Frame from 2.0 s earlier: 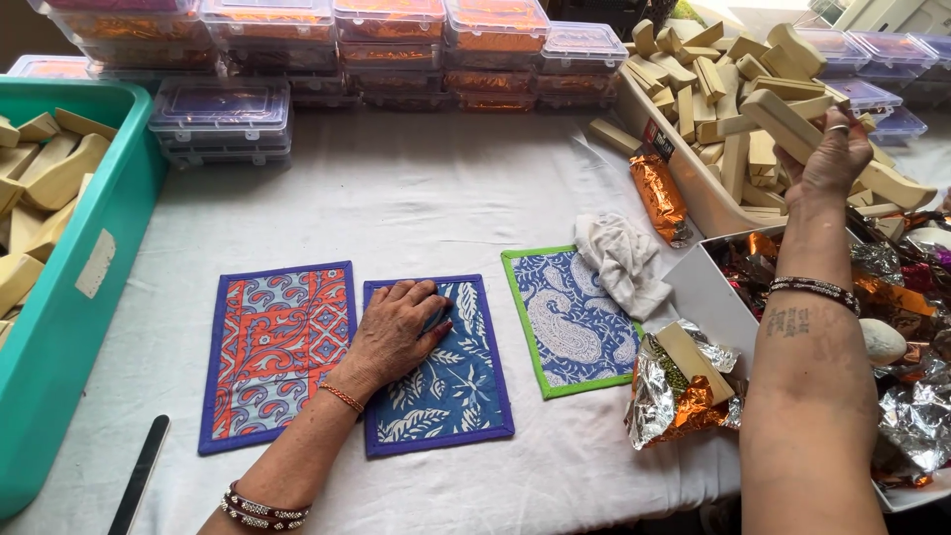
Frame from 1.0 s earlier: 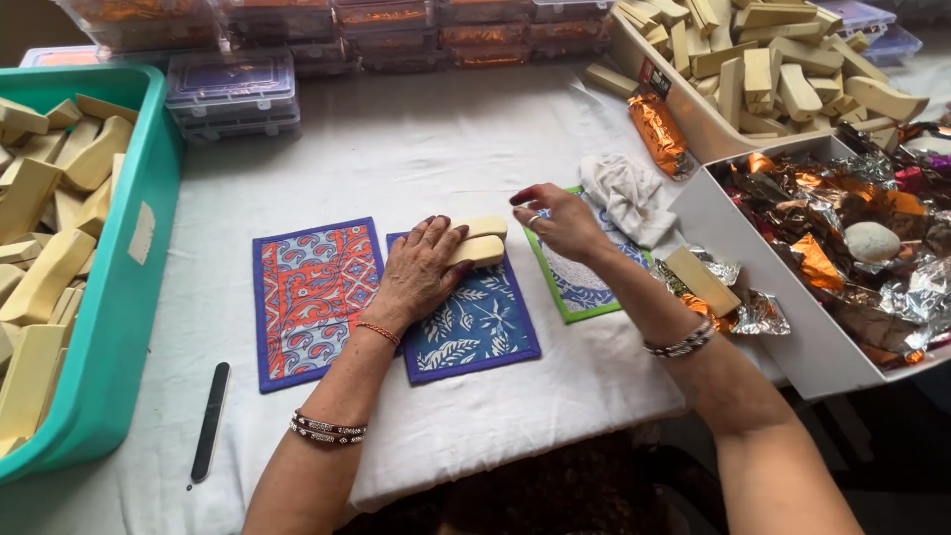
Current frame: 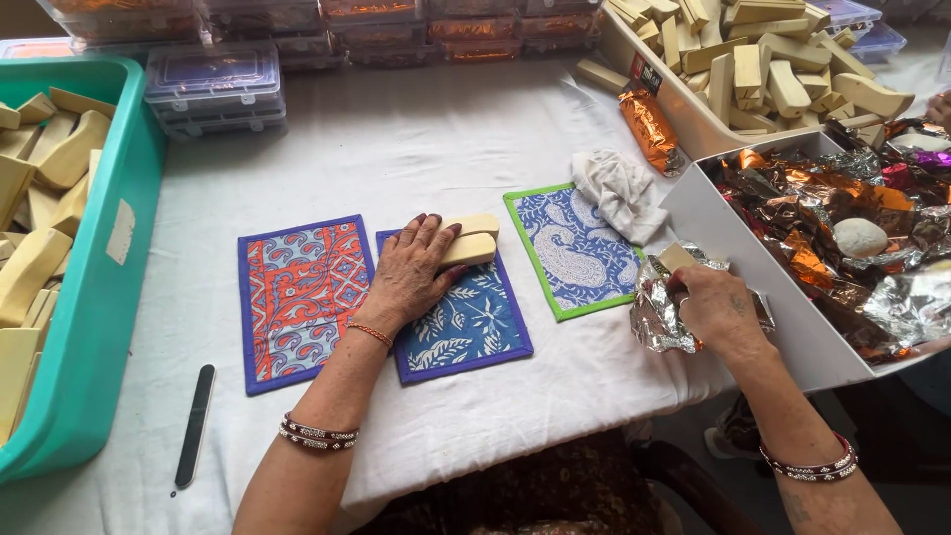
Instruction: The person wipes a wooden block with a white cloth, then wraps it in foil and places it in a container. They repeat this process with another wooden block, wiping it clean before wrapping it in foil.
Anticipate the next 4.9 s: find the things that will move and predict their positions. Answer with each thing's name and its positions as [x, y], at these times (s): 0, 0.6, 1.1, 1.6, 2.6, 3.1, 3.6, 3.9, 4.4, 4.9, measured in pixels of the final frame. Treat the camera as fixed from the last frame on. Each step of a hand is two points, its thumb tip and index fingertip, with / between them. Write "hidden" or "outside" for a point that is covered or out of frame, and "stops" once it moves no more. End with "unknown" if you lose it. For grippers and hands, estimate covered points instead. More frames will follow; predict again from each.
pale wooden block: [470, 226] [460, 231] [458, 235] [419, 216] [419, 206] stops
pale wooden block: [467, 248] [458, 253] [457, 257] [427, 235] [443, 228] [442, 241] [454, 236] [461, 233] [457, 241] [454, 240]
white cloth: [618, 193] [618, 193] [608, 175] [601, 163] [472, 219] [462, 218] [435, 232] [485, 187] [466, 205] [452, 214]
left hand: [463, 270]/[454, 224] [465, 269]/[456, 224] [464, 267]/[448, 219] [444, 247]/[410, 203] [447, 254]/[418, 231] [454, 260]/[433, 236] [457, 263]/[437, 235] [465, 264]/[439, 248] stops
right hand: [688, 297]/[674, 288] [587, 285]/[581, 273] [557, 179]/[554, 160] [604, 178]/[606, 168] [481, 213]/[482, 197] [481, 240]/[469, 211] [448, 252]/[448, 225] [498, 199]/[506, 185] [475, 215]/[483, 206] [467, 228]/[472, 210]

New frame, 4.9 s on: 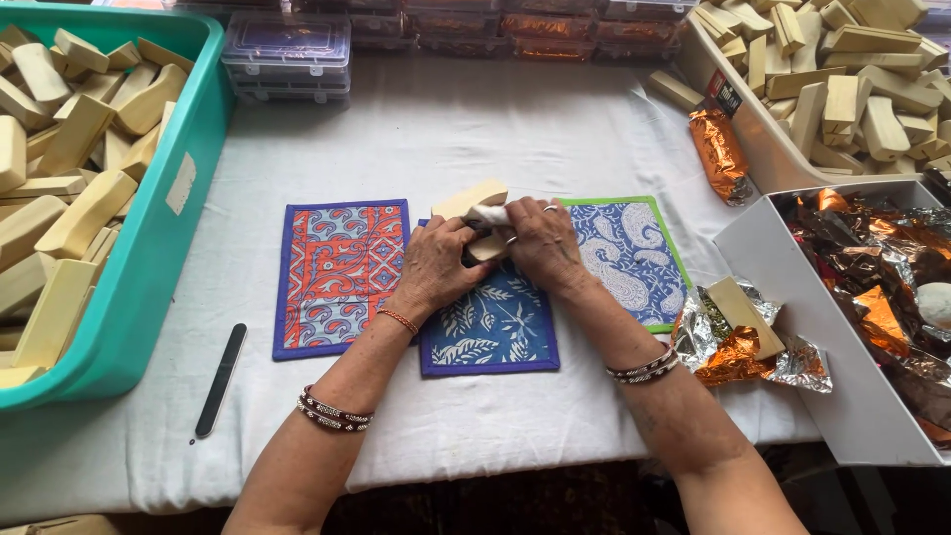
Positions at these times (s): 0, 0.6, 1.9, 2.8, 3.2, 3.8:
pale wooden block: [470, 201] [470, 201] [470, 201] [463, 208] [475, 201] [492, 239]
pale wooden block: [487, 247] [477, 249] [513, 236] [479, 263] [490, 220] [490, 220]
white cloth: [489, 217] [479, 223] [454, 225] [513, 237] [574, 171] [524, 194]
left hand: [489, 268]/[474, 244] [479, 239]/[471, 242] [485, 255]/[472, 243] [461, 228]/[443, 204] [469, 214]/[454, 197] [495, 263]/[479, 237]
right hand: [501, 233]/[510, 216] [501, 225]/[494, 212] [472, 241]/[469, 213] [521, 263]/[511, 229] [570, 185]/[575, 177] [524, 204]/[529, 193]

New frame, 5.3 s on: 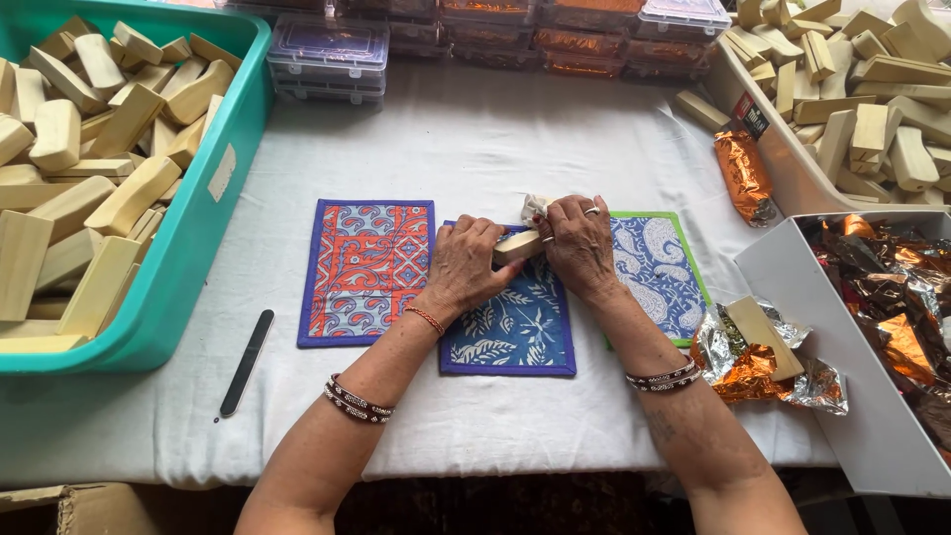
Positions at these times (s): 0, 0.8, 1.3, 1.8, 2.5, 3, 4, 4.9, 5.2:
pale wooden block: [519, 245] [524, 243] [543, 236] [531, 248] [527, 235] [525, 242] [505, 213] stops
pale wooden block: [532, 211] [532, 211] [532, 211] [532, 211] [532, 211] [532, 211] [565, 210] [524, 239] [524, 239]
white cloth: [539, 210] [548, 208] [491, 225] [551, 207] [549, 202] [548, 205] [579, 202] [583, 195] [565, 194]
left hand: [518, 265]/[502, 239] [521, 260]/[500, 249] [497, 246]/[488, 235] [522, 277]/[505, 246] [517, 257]/[504, 238] [518, 262]/[500, 251] [504, 230]/[482, 219] [506, 234]/[490, 210] [499, 229]/[485, 204]
right hand: [538, 219]/[548, 213] [549, 212]/[557, 211] [500, 245]/[499, 218] [556, 214]/[565, 205] [556, 210]/[564, 204] [556, 211]/[567, 212] [564, 231]/[583, 199] [583, 197]/[591, 192] [557, 217]/[580, 186]

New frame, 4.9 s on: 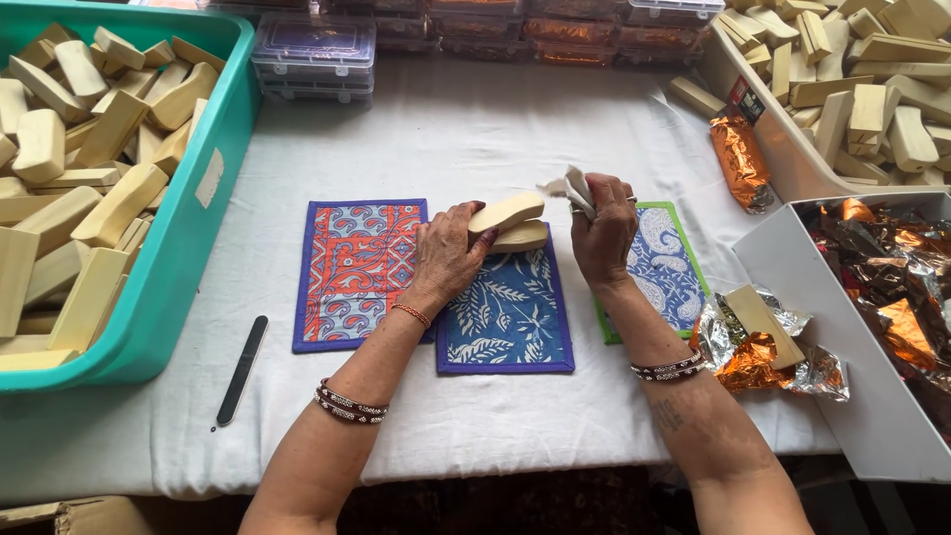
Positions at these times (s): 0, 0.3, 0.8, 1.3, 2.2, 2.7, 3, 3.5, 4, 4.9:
pale wooden block: [505, 211] [500, 207] [493, 218] [500, 225] [479, 192] [477, 173] [496, 187] [494, 199] [494, 202] [516, 206]
pale wooden block: [516, 236] [516, 236] [502, 241] [510, 244] [503, 238] [523, 181] [517, 193] [514, 200] [519, 198] [515, 223]
white cloth: [572, 189] [553, 188] [604, 198] stops
left hand: [496, 230]/[480, 207] [489, 226]/[474, 201] [491, 236]/[481, 191] [492, 256]/[488, 211] [480, 211]/[454, 194] [461, 195]/[462, 193] [499, 220]/[493, 194] [501, 229]/[488, 191] [500, 230]/[487, 184] [502, 244]/[491, 197]
right hand: [572, 190]/[580, 185] [547, 212]/[570, 180] [521, 232]/[516, 196] [529, 226]/[527, 203] [510, 256]/[527, 177] [528, 212]/[542, 177] [506, 227]/[520, 186] [505, 233]/[515, 192] [503, 232]/[508, 202] [519, 241]/[528, 193]

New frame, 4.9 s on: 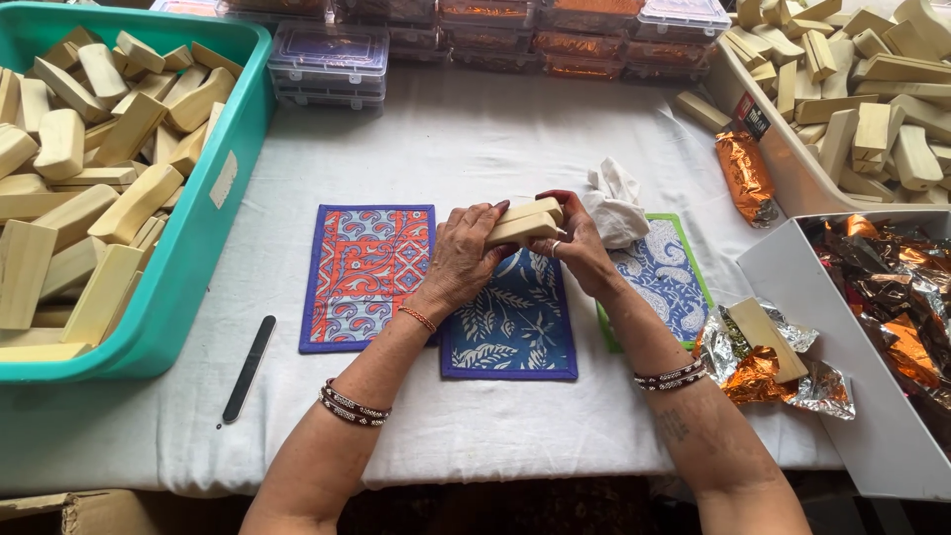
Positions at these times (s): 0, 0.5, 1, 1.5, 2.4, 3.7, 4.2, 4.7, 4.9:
pale wooden block: [528, 213] [516, 229] [510, 224] [505, 234] [495, 237] [495, 238] [516, 233] stops
pale wooden block: [526, 229] [515, 247] [512, 241] [507, 249] [498, 254] [491, 251] [517, 249] stops
left hand: [513, 249]/[503, 203] [500, 219]/[486, 187] [512, 253]/[507, 196] [510, 252]/[506, 212] [709, 529]/[724, 512] [564, 348]/[572, 312] [520, 243]/[510, 217] [508, 235]/[499, 211] [507, 233]/[498, 210]
right hand: [530, 247]/[540, 200] [524, 256]/[524, 203] [522, 259]/[514, 213] [511, 266]/[510, 220] [517, 269]/[507, 224] [519, 267]/[507, 226] [518, 270]/[513, 220] [533, 253]/[540, 201] [656, 260]/[664, 215]

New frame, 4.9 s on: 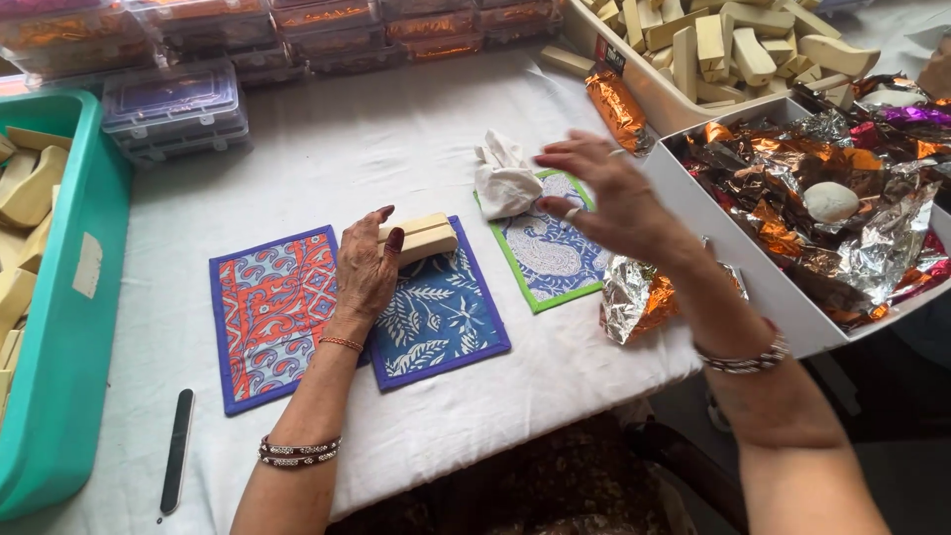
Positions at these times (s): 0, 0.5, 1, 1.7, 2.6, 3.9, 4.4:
pale wooden block: [416, 226] [422, 227] [420, 227] [417, 230] [410, 240] [407, 223] [429, 177]
pale wooden block: [422, 244] [428, 245] [426, 244] [424, 248] [413, 258] [409, 239] [425, 195]
orange and silver foil sheet: hidden hidden [795, 214] [877, 198] [470, 186] [318, 194] [379, 223]
left hand: [402, 230]/[390, 210] [409, 234]/[399, 215] [408, 235]/[398, 217] [407, 236]/[397, 217] [400, 229]/[394, 209] [366, 229]/[351, 223] [453, 273]/[435, 259]
right hand: [543, 214]/[538, 170] [848, 232]/[846, 221] [822, 216]/[827, 222] [925, 203]/[901, 201] [543, 121]/[535, 124] [429, 255]/[417, 206] [429, 210]/[450, 165]

